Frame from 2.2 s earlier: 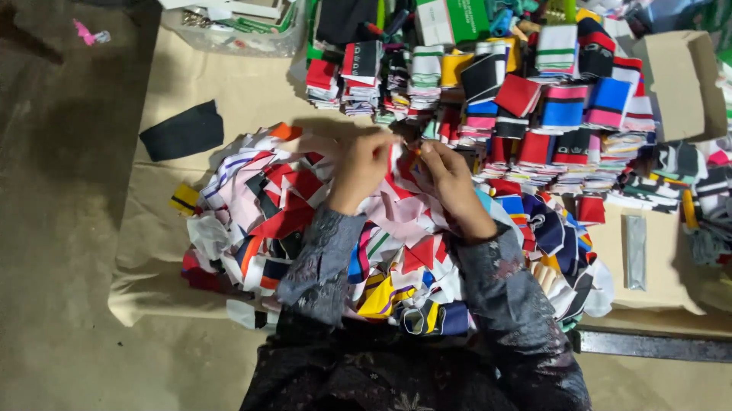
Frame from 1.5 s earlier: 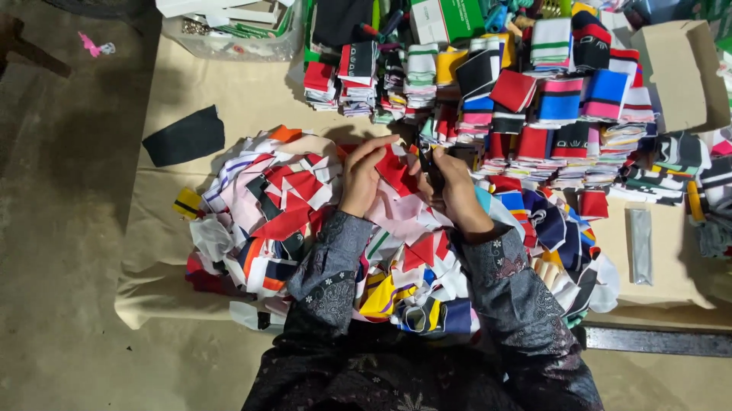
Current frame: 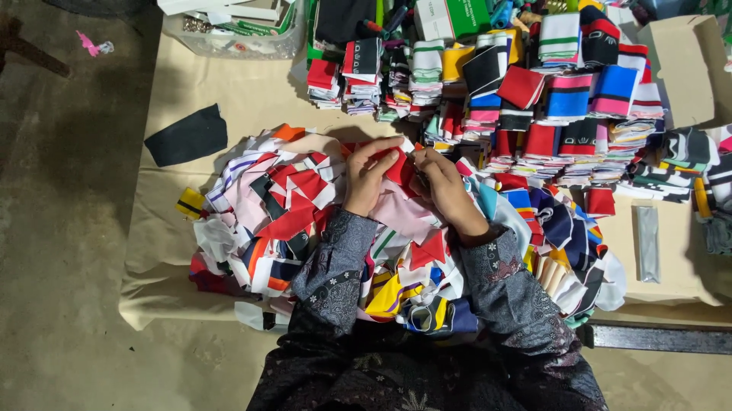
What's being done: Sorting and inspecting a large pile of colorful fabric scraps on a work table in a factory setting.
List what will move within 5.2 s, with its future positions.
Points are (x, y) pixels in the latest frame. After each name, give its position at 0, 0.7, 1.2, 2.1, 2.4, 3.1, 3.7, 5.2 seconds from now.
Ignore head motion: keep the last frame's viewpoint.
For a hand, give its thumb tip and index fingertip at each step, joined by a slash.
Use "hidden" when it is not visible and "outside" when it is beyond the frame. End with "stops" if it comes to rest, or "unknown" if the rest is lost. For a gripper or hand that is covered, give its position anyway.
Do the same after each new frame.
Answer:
left hand: (403, 153)/(403, 139) (411, 164)/(408, 139) (400, 157)/(394, 133) (400, 161)/(396, 136) (410, 163)/(406, 141) (412, 166)/(407, 141) (411, 168)/(409, 142) (407, 159)/(408, 140)

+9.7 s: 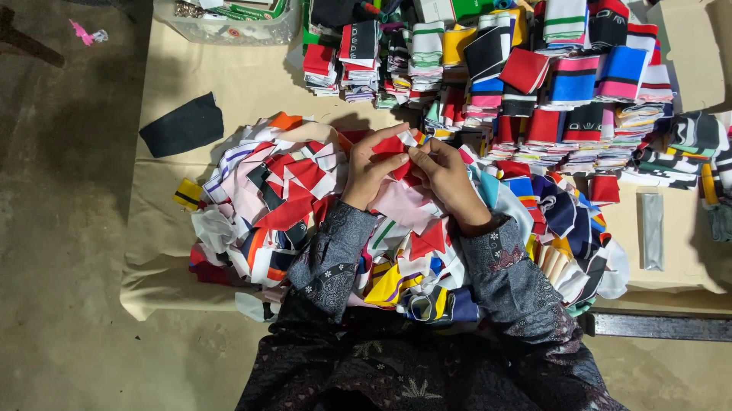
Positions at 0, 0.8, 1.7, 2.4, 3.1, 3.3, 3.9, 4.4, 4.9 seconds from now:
left hand: (410, 157)/(407, 124) (395, 136)/(399, 125) stops

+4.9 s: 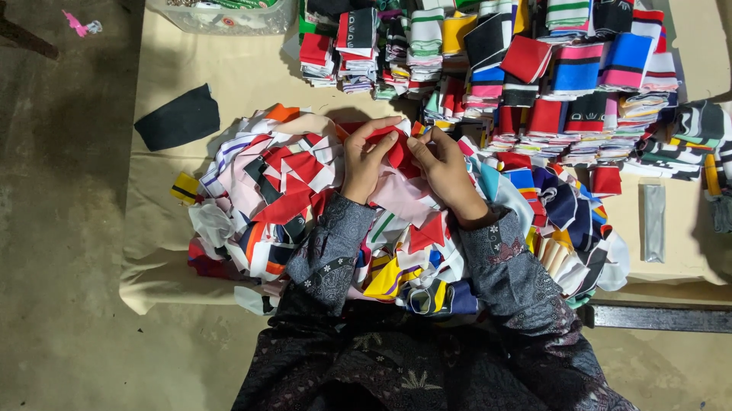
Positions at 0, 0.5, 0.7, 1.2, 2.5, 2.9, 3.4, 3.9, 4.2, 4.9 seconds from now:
red and white fabric piece: (397, 146) (397, 147) (397, 146) (397, 147) (397, 145) (399, 150) (399, 151) (401, 156) (396, 154) (427, 150)
black thread snips: hidden hidden (428, 129) hidden (422, 128) (444, 142) (482, 167) (433, 141) (429, 137) (477, 133)
left hand: (398, 131)/(399, 115) (397, 132)/(399, 116) (399, 132)/(399, 116) (398, 132)/(400, 116) (385, 126)/(387, 112) (392, 127)/(394, 117) (381, 129)/(387, 125) (395, 129)/(409, 125) (391, 128)/(399, 109) (438, 177)/(431, 110)
right hand: (412, 138)/(415, 148) (410, 138)/(413, 148) (410, 139)/(414, 147) (411, 138)/(413, 148) (426, 128)/(412, 141) (473, 133)/(463, 116) (500, 176)/(499, 134) (442, 120)/(421, 138) (402, 141)/(411, 152) (448, 120)/(450, 135)

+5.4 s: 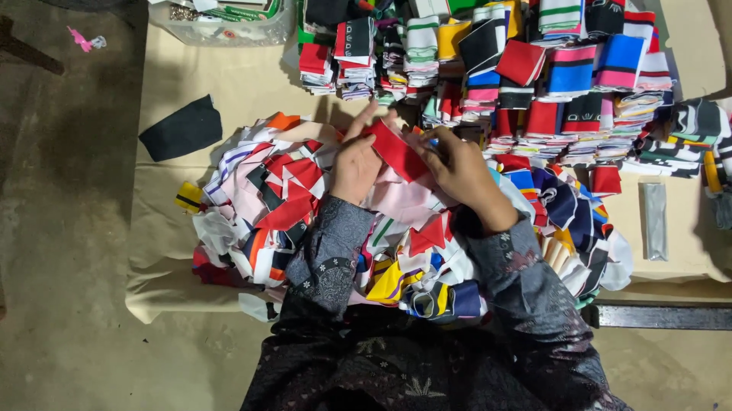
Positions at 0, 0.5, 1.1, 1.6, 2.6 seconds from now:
red and white fabric piece: (396, 150) (395, 148) (416, 151) (390, 169) (403, 175)
black thread snips: (441, 152) (421, 154) (455, 136) (422, 172) (432, 150)
left hand: (375, 135)/(374, 101) (387, 134)/(380, 107) (413, 166)/(408, 136) (377, 134)/(405, 108) (417, 227)/(402, 215)
right hand: (418, 151)/(421, 142) (393, 154)/(403, 152) (430, 126)/(434, 146) (382, 183)/(396, 188) (402, 160)/(409, 162)

